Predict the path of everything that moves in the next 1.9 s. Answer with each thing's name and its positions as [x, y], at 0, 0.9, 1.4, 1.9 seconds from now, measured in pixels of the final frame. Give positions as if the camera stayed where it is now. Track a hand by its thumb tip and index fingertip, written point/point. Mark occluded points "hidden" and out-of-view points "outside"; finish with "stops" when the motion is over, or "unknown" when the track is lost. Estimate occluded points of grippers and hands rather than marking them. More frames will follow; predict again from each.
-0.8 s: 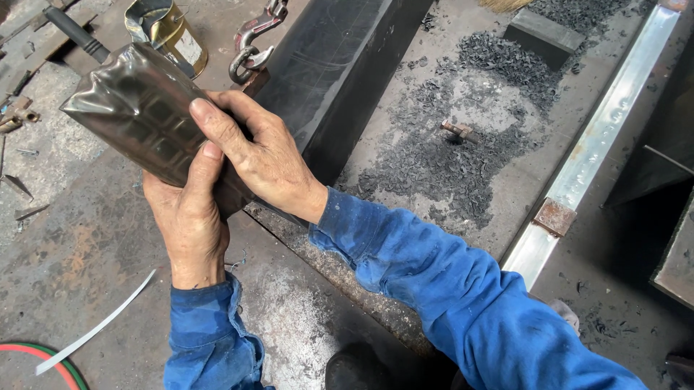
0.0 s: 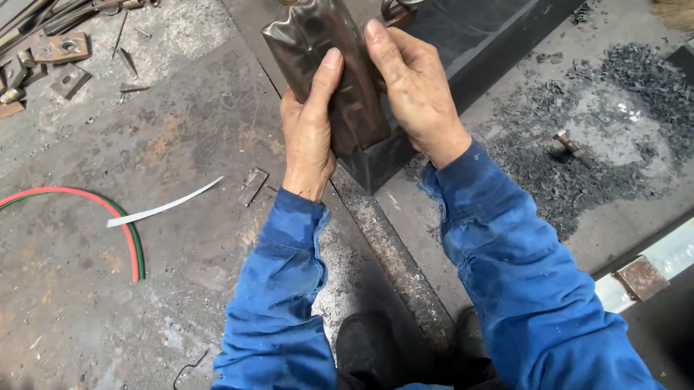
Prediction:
plastic-wrapped remote control with antenna: [329, 78] [285, 104] [311, 129] [365, 193]
left hand: [330, 60]/[341, 55] [287, 85]/[286, 78] [319, 116]/[313, 105] [376, 179]/[368, 171]
right hand: [372, 30]/[354, 52] [375, 36]/[367, 28] [361, 35]/[358, 25] [358, 33]/[355, 19]

